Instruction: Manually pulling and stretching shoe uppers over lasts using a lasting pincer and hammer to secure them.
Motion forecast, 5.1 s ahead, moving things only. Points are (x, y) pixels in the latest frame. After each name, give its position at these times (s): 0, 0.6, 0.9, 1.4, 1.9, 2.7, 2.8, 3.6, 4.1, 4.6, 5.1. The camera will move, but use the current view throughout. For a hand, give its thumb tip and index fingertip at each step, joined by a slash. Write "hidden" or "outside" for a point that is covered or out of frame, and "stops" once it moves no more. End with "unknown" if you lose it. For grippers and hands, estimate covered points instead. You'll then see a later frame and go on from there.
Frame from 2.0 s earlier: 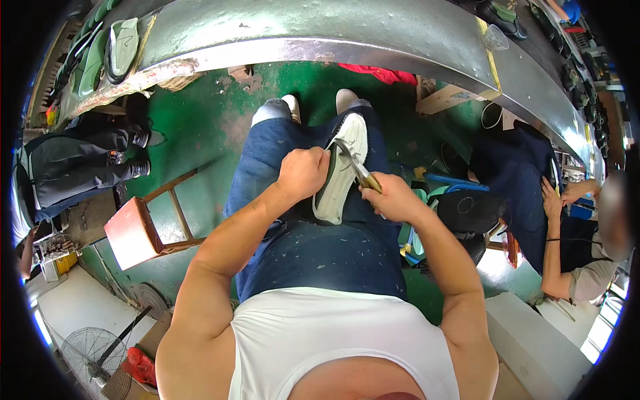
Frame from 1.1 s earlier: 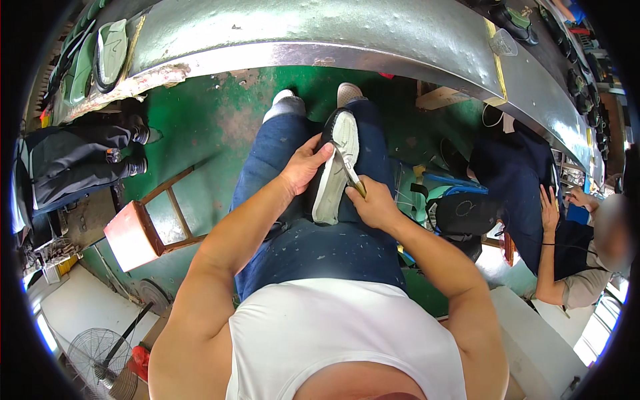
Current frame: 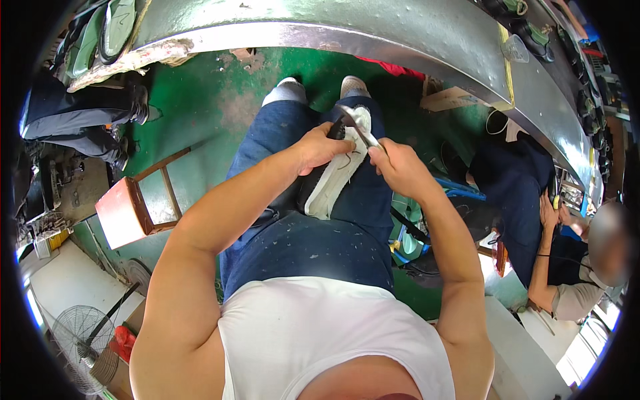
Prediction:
metal lasting pincer: (364, 133) (352, 180) (348, 174) (361, 190) (365, 207) (373, 179) (379, 175) (437, 14) outside outside outside
black and green shoe on last: (335, 164) (334, 159) (332, 159) (341, 160) (351, 160) (337, 162) (334, 159) outside outside stops
left hand: (353, 141)/(342, 131) (354, 140)/(348, 132) (347, 139)/(340, 132) (345, 161)/(338, 130) (345, 176)/(331, 129) (342, 163)/(317, 131) (344, 141)/(330, 131) unknown
right hand: (370, 150)/(377, 160) (376, 200)/(377, 172) (368, 190)/(373, 179) (371, 205)/(374, 196) (369, 223)/(367, 226) (368, 196)/(368, 201) (377, 191)/(369, 198) (437, 34)/(445, 29) outside outside outside

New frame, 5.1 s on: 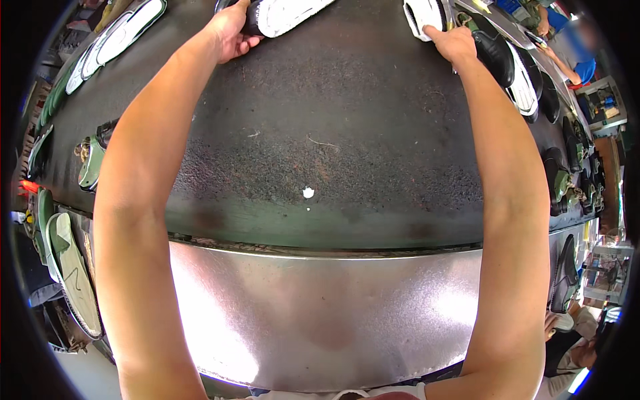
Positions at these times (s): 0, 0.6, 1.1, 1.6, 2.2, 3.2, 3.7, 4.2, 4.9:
metal lasting pincer: (451, 20) (521, 136) (458, 312) (355, 373) outside outside (365, 399) (352, 398) outside
black and green shoe on last: (285, 13) (299, 0) hidden outside outside outside outside outside outside
black and green shoe on last: (426, 17) (430, 114) (392, 348) (415, 368) stops
left hand: outside/(263, 17) (297, 21)/(263, 3) unknown
right hand: (423, 27)/(462, 34) (500, 147)/(486, 144) (428, 345)/(469, 319) (337, 396)/(352, 371) outside outside outside outside outside

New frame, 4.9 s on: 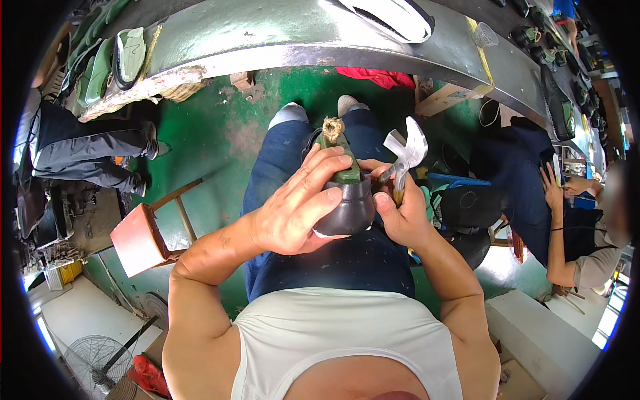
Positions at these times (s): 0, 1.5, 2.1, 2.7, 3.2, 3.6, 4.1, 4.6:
metal lasting pincer: (405, 160) (353, 185) (355, 161) (373, 134) (358, 174) (400, 177) (371, 180) (374, 166)
black and green shoe on last: (340, 188) (347, 169) (343, 163) (344, 160) (345, 163) (334, 140) (344, 169) (351, 173)
left hand: (349, 227)/(349, 190) (328, 187)/(325, 157) (325, 164)/(323, 149) (343, 172)/(350, 144) (334, 195)/(317, 154) (330, 151)/(323, 105) (330, 166)/(329, 162) (336, 156)/(334, 160)
right hand: (377, 196)/(374, 172) (378, 197)/(378, 184) (373, 177)/(375, 160) (374, 165)/(382, 164) (364, 191)/(374, 188) (391, 197)/(389, 187) (384, 207)/(381, 191) (384, 181)/(389, 188)

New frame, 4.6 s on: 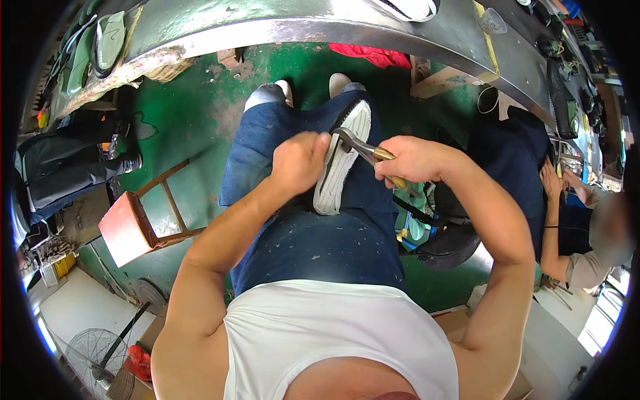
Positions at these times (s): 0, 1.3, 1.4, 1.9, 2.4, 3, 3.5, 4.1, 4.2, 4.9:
metal lasting pincer: (366, 152) (357, 161) (366, 156) (359, 113) (351, 174) (352, 171) (359, 194) (353, 208) (367, 193) (368, 146)
black and green shoe on last: (341, 158) (341, 145) (343, 146) (337, 150) (335, 150) (333, 149) (342, 150) (339, 153) (337, 155) (324, 143)
left hand: (325, 139)/(322, 143) (340, 129)/(341, 126) (342, 129)/(342, 127) (345, 131)/(342, 129) (346, 131)/(343, 131) (337, 139)/(339, 132) (339, 158)/(327, 127) (325, 186)/(308, 141) (326, 190)/(308, 142) (328, 120)/(325, 117)
right hand: (376, 169)/(382, 176) (364, 173)/(354, 180) (374, 175)/(362, 181) (365, 137)/(378, 147) (375, 192)/(371, 164) (361, 184)/(364, 175) (370, 212)/(374, 206) (374, 220)/(378, 215) (376, 211)/(382, 211) (368, 153)/(363, 164)

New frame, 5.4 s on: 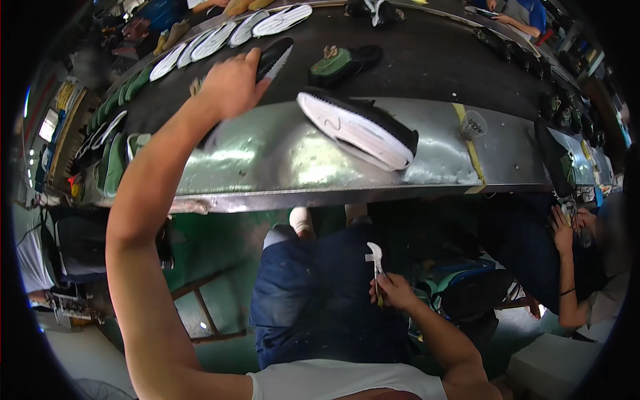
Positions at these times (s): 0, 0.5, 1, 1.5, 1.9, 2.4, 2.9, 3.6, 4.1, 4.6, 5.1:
metal lasting pincer: (377, 266) (384, 266) (387, 268) (380, 258) (385, 259) (397, 261) (403, 265) (397, 269) (357, 290) (307, 309) (333, 303)
black and green shoe on last: (250, 72) (276, 62) (274, 97) stops
black and green shoe on last: (358, 130) (358, 130) (344, 177) (330, 301) (335, 304) (342, 303) (346, 302) (341, 301) (321, 307) (301, 325) (277, 312)
left hand: (263, 81)/(252, 57) (300, 60)/(298, 66) (335, 196)/(317, 164) (330, 306)/(325, 274) (334, 288)/(336, 283) (334, 278)/(336, 276) (334, 277)/(337, 278) (307, 237)/(306, 243) (288, 251)/(284, 247) (317, 319)/(303, 281) (254, 288)/(256, 261)
right hand: (379, 275)/(372, 285) (386, 272)/(375, 282) (386, 274)/(377, 283) (363, 287)/(378, 265) (377, 289)/(380, 274) (387, 286)/(389, 272) (389, 289)/(391, 273) (386, 294)/(390, 278) (357, 310)/(357, 293) (327, 308)/(315, 300) (331, 323)/(329, 311)

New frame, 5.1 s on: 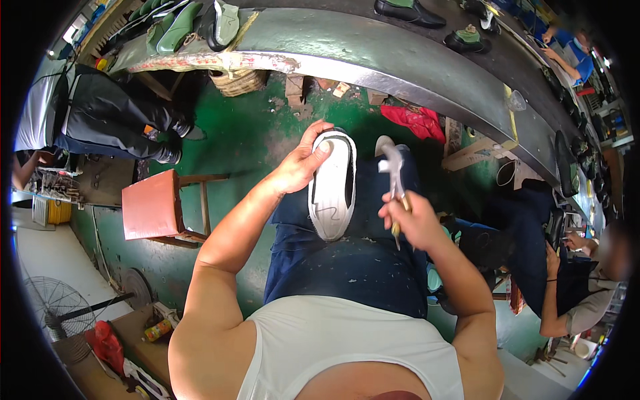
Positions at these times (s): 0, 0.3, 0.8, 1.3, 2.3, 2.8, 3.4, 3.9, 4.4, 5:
metal lasting pincer: (396, 182) (364, 181) (362, 177) (369, 195) (381, 147) (408, 194) (406, 213) (385, 209) (411, 196) (417, 192)
black and green shoe on last: (332, 184) (336, 184) (333, 188) (340, 187) (352, 189) (381, 192) (389, 195) stops
left hand: (328, 143)/(330, 125) (333, 149)/(337, 123) (332, 156)/(338, 137) (341, 162)/(344, 140) (352, 218)/(340, 173) (367, 176)/(367, 180) (374, 215)/(376, 181) (365, 172)/(369, 179) (384, 190)/(393, 171) (369, 223)/(363, 185)
right hand: (391, 202)/(385, 195) (366, 204)/(355, 198) (360, 195)/(363, 190) (383, 221)/(383, 208) (366, 172)/(369, 150) (387, 198)/(390, 193) (415, 236)/(412, 216) (389, 227)/(393, 220) (415, 214)/(419, 209) (413, 209)/(413, 206)

